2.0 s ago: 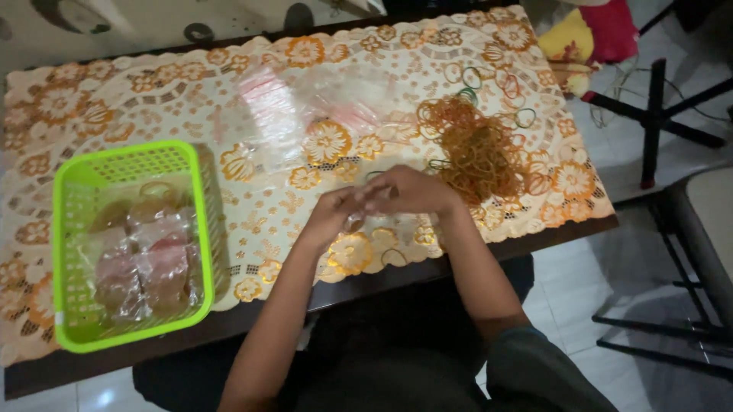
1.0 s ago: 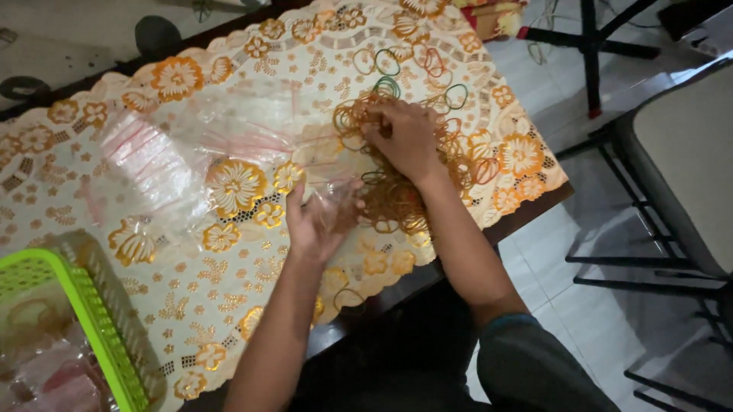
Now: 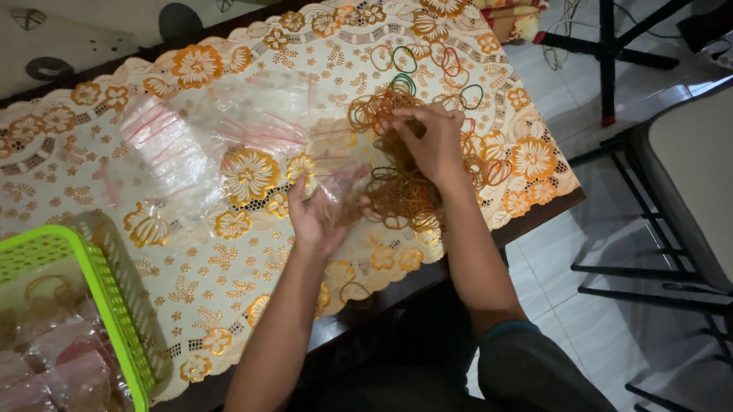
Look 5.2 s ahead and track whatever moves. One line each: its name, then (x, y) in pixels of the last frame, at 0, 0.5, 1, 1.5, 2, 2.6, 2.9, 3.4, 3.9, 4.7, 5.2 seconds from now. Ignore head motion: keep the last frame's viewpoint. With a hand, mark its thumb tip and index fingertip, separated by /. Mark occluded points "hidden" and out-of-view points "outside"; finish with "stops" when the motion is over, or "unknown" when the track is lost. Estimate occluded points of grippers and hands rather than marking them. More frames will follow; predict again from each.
small clear zip bag with rubber bands: (338, 197) (312, 202) (259, 236) (248, 257) (246, 255) (256, 247) (255, 247) (275, 250) (269, 258) (272, 255) (295, 230)
small bunch of brown rubber bands: (395, 119) (343, 167) (276, 188) (290, 242) (277, 212) (268, 211) (267, 212) hidden hidden hidden hidden
left hand: (298, 176)/(348, 169) (262, 191)/(324, 162) (204, 225)/(267, 198) (193, 235)/(255, 221) (213, 236)/(271, 213) (225, 229)/(275, 206) (217, 223)/(277, 210) (269, 224)/(286, 233) (271, 230)/(286, 239) (271, 218)/(287, 226) (274, 205)/(307, 201)
right hand: (396, 126)/(393, 113) (347, 176)/(338, 162) (275, 193)/(262, 177) (285, 252)/(285, 251) (270, 212)/(269, 204) (267, 208)/(263, 205) (270, 208)/(260, 207) (278, 228)/(274, 247) (269, 276)/(268, 248) (268, 257)/(266, 233) (349, 189)/(328, 177)

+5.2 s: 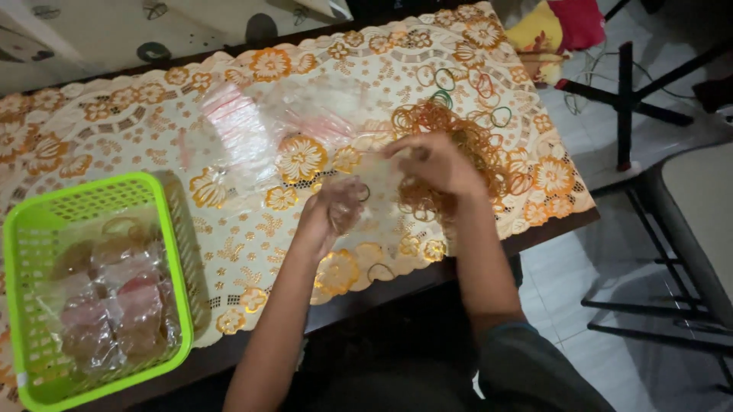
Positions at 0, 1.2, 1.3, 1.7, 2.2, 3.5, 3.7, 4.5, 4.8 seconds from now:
small clear zip bag with rubber bands: (344, 204) (380, 200) (380, 200) (372, 204) (348, 203) (332, 202) (334, 200) (355, 214) (354, 209)
small bunch of brown rubber bands: hidden (433, 145) (433, 141) (438, 139) (395, 183) (362, 199) (384, 176) hidden hidden
left hand: (330, 179)/(357, 181) (368, 169)/(395, 182) (368, 171)/(395, 183) (344, 171)/(391, 178) (304, 183)/(364, 169) (310, 175)/(352, 174) (312, 173)/(352, 172) (360, 196)/(368, 199) (359, 189)/(366, 200)
right hand: (399, 169)/(382, 157) (438, 151)/(435, 145) (438, 151)/(432, 139) (436, 144)/(438, 140) (408, 188)/(388, 174) (367, 199)/(366, 201) (381, 171)/(378, 171) (357, 208)/(344, 213) (371, 191)/(360, 186)

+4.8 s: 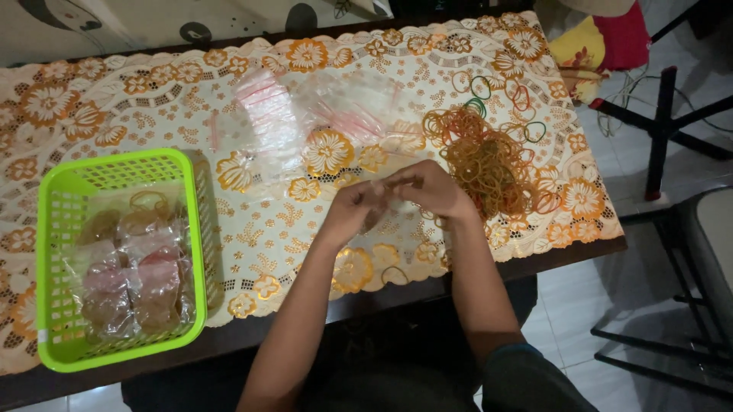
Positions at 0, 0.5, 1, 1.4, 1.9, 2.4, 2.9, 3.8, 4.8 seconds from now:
small clear zip bag with rubber bands: (374, 207) (375, 209) (374, 210) (374, 203) (365, 195) (361, 191) (358, 188) (362, 190) (369, 185)
left hand: (383, 187)/(389, 199) (380, 189)/(385, 200) (380, 190)/(387, 204) (375, 179)/(385, 182) (370, 178)/(370, 178) (373, 181)/(373, 181) (372, 182)/(369, 177) (368, 180)/(369, 175) (353, 175)/(356, 171)
right hand: (394, 191)/(383, 185) (390, 194)/(382, 183) (380, 203)/(374, 197) (379, 187)/(373, 183) (377, 176)/(376, 170) (377, 175)/(373, 174) (375, 176)/(369, 176) (376, 176)/(372, 176) (378, 156)/(373, 161)

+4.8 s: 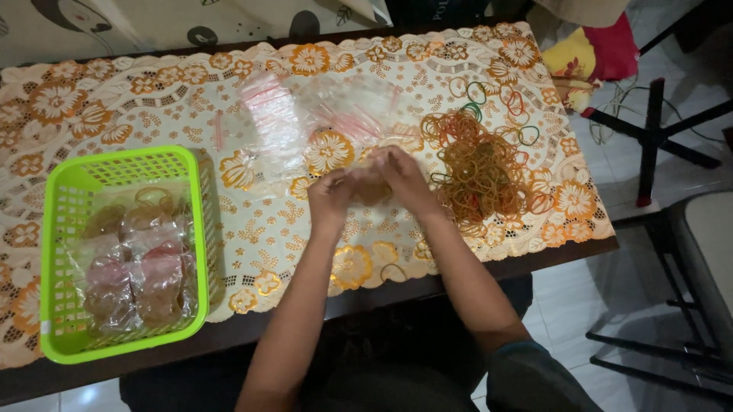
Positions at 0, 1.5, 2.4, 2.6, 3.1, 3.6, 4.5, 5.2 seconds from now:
small clear zip bag with rubber bands: (368, 184) (363, 193) (366, 190) (368, 184) (338, 204) (212, 276) (85, 239) (97, 227)
left hand: (352, 175)/(355, 171) (353, 180)/(355, 190) (357, 175)/(360, 183) (370, 184)/(364, 192) (330, 230)/(316, 209) (184, 314)/(177, 311) (64, 276)/(40, 249) (89, 264)/(73, 243)
right hand: (377, 156)/(371, 161) (374, 172)/(361, 194) (373, 160)/(368, 179) (383, 159)/(376, 177) (351, 181)/(353, 178) (224, 257)/(220, 246) (78, 251)/(57, 236) (132, 267)/(80, 235)

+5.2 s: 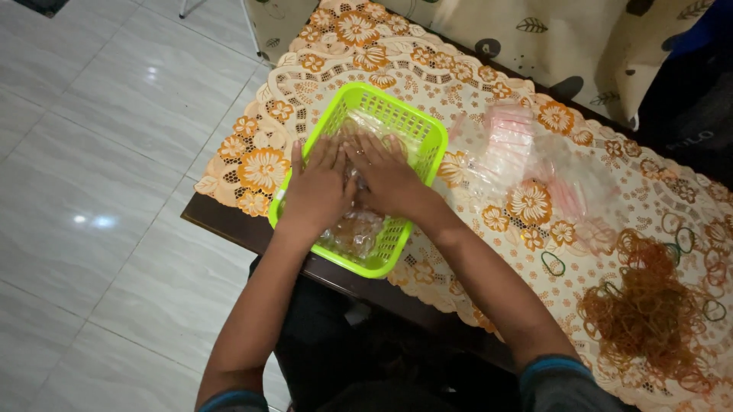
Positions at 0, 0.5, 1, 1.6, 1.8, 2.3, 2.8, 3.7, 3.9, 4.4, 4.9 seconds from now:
empty clear zip bag: hidden hidden hidden (504, 194) (515, 202) (522, 222) (528, 218) (531, 208) stops
left hand: (356, 178)/(344, 151) (453, 239)/(455, 192) (485, 219)/(497, 190) (490, 208)/(485, 189) (501, 206)/(500, 200) (525, 221)/(525, 217) (538, 239)/(538, 230) (515, 222)/(523, 219) (512, 222)/(522, 218) (515, 221)/(519, 217) (521, 224)/(520, 219)
right hand: (358, 195)/(345, 147) (452, 190)/(458, 154) (493, 220)/(496, 203) (511, 225)/(513, 222) (521, 225)/(522, 216) (521, 231)/(521, 223) (526, 227)/(528, 220) (518, 229)/(522, 220) (517, 229)/(521, 220) (516, 227)/(518, 222) (528, 226)/(523, 224)

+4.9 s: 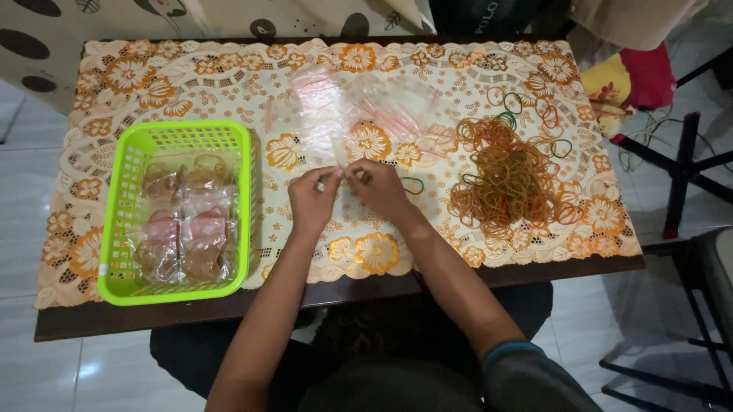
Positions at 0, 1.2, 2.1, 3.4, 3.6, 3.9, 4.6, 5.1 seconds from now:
empty clear zip bag: (340, 156) (346, 163) (346, 170) (352, 183) (366, 182) (433, 196) stops
left hand: (342, 174)/(339, 170) (337, 177)/(337, 170) (335, 175)/(334, 170) (371, 191)/(350, 164) (393, 194)/(365, 157) (439, 190)/(441, 172) (421, 174)/(450, 173) (424, 177)/(455, 177)
right hand: (346, 172)/(342, 173) (341, 189)/(343, 183) (358, 167)/(357, 165) (367, 179)/(361, 165) (410, 147)/(411, 137) (469, 188)/(469, 171) (490, 185)/(493, 182) (499, 183)/(495, 175)

